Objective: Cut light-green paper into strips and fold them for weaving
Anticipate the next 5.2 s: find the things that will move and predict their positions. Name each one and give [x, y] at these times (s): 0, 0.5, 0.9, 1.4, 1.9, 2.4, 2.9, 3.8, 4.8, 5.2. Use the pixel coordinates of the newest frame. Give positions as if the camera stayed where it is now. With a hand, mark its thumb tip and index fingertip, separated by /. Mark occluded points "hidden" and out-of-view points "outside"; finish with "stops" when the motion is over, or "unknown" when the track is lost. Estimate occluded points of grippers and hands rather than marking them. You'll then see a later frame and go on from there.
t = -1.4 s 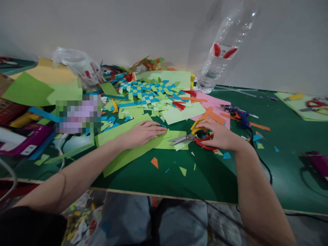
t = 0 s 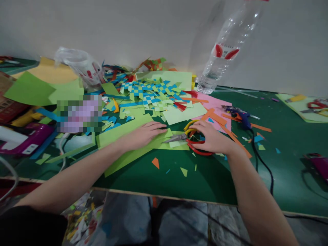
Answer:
scissors with red and yellow handles: [189, 137] [187, 138] [186, 139] [188, 139] [190, 139] [189, 139] [189, 138] [189, 138] [184, 140] [182, 141]
left hand: [153, 134]/[167, 131] [151, 134]/[167, 131] [150, 134]/[167, 131] [155, 135]/[164, 129] [152, 141]/[160, 124] [159, 139]/[165, 124] [153, 134]/[166, 132] stops
right hand: [192, 144]/[187, 132] [190, 145]/[186, 133] [189, 146]/[185, 134] [192, 146]/[189, 135] [194, 146]/[190, 134] [193, 146]/[189, 134] [194, 145]/[189, 132] [194, 144]/[189, 133] [188, 146]/[184, 134] [187, 148]/[183, 135]

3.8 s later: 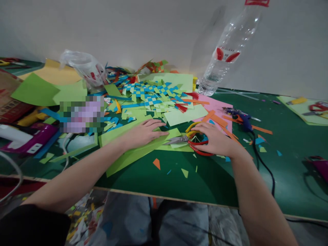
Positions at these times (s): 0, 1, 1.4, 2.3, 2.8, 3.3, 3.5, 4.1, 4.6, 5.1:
scissors with red and yellow handles: [190, 139] [185, 141] [183, 142] [183, 144] [188, 142] [185, 141] [183, 141] [180, 142] [179, 143] [175, 144]
right hand: [195, 145]/[190, 134] [189, 147]/[185, 135] [188, 149]/[184, 136] [188, 150]/[184, 137] [194, 148]/[189, 136] [189, 148]/[185, 136] [187, 147]/[183, 135] [185, 149]/[181, 136] [184, 149]/[180, 137] [181, 151]/[176, 140]

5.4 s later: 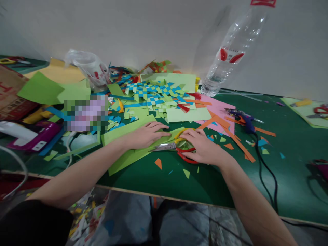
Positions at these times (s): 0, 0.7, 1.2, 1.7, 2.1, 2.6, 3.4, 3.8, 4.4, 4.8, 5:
scissors with red and yellow handles: [177, 146] [174, 147] [170, 149] [167, 151] [164, 152] [164, 158] [187, 145] [197, 134] [207, 120] [209, 125] [210, 127]
left hand: [157, 136]/[169, 135] [158, 136]/[169, 135] [156, 136]/[170, 134] [157, 137]/[170, 135] [158, 137]/[170, 135] [158, 136]/[170, 134] [159, 135]/[165, 130] stops
right hand: [183, 152]/[178, 141] [180, 153]/[175, 141] [176, 156]/[172, 144] [173, 159]/[170, 146] [171, 161]/[168, 147] [171, 164]/[166, 148] [194, 150]/[188, 139] [202, 141]/[200, 128] [208, 126]/[213, 117] [210, 131]/[216, 125] [210, 132]/[216, 125]

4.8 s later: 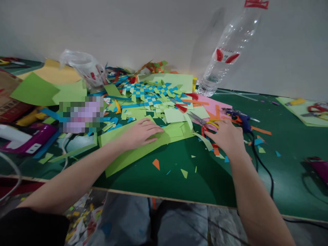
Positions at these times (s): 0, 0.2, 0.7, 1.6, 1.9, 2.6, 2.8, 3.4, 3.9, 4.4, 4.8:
left hand: [158, 139]/[163, 133] [158, 140]/[162, 132] [158, 139]/[162, 133] [159, 140]/[163, 135] [159, 139]/[163, 135] [159, 140]/[163, 136] [159, 139]/[164, 136] [159, 141]/[165, 136] [158, 139]/[158, 138] stops
right hand: [207, 130]/[213, 124] [207, 132]/[213, 124] [212, 123]/[214, 115] [181, 140]/[176, 135] [181, 140]/[177, 135] [181, 139]/[177, 138] [181, 139]/[177, 138] [182, 138]/[178, 139] [182, 138]/[179, 136] [182, 138]/[179, 135] [179, 144]/[176, 132]

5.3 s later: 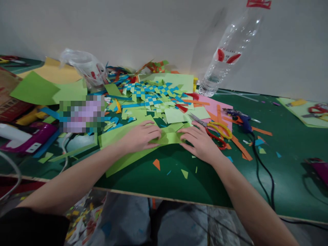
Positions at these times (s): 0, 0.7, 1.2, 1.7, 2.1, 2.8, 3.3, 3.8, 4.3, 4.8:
light-green paper strip: [171, 137] [171, 137] [171, 137] [171, 136] [171, 136] [172, 134] [174, 129] [177, 128] [179, 119] [176, 111]
left hand: [160, 143]/[157, 140] [160, 141]/[157, 140] [160, 140]/[158, 139] [161, 140]/[158, 139] [161, 139]/[158, 140] [159, 139]/[153, 138] [156, 134]/[153, 134] [155, 132]/[153, 133] [157, 131]/[154, 133] [158, 130]/[156, 130]
right hand: [181, 142]/[181, 142] [182, 141]/[181, 144] [183, 139]/[181, 143] [184, 139]/[184, 143] [184, 140]/[183, 144] [189, 134]/[189, 139] [196, 130]/[196, 136] [201, 129]/[202, 134] [198, 128]/[200, 114] [157, 131]/[161, 131]

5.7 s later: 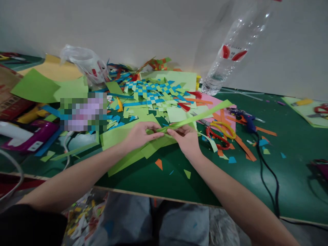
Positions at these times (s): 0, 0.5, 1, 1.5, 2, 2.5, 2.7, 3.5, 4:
light-green paper strip: [195, 118] [197, 118] [200, 119] [199, 123] [199, 123] [201, 125] [201, 125] [204, 132] [192, 131]
left hand: [165, 134]/[161, 133] [165, 134]/[162, 135] [166, 135]/[161, 139] [166, 135]/[161, 140] [165, 135]/[159, 141] [166, 135]/[159, 142] [166, 135]/[159, 142] [165, 135]/[158, 141] [165, 136]/[161, 141]

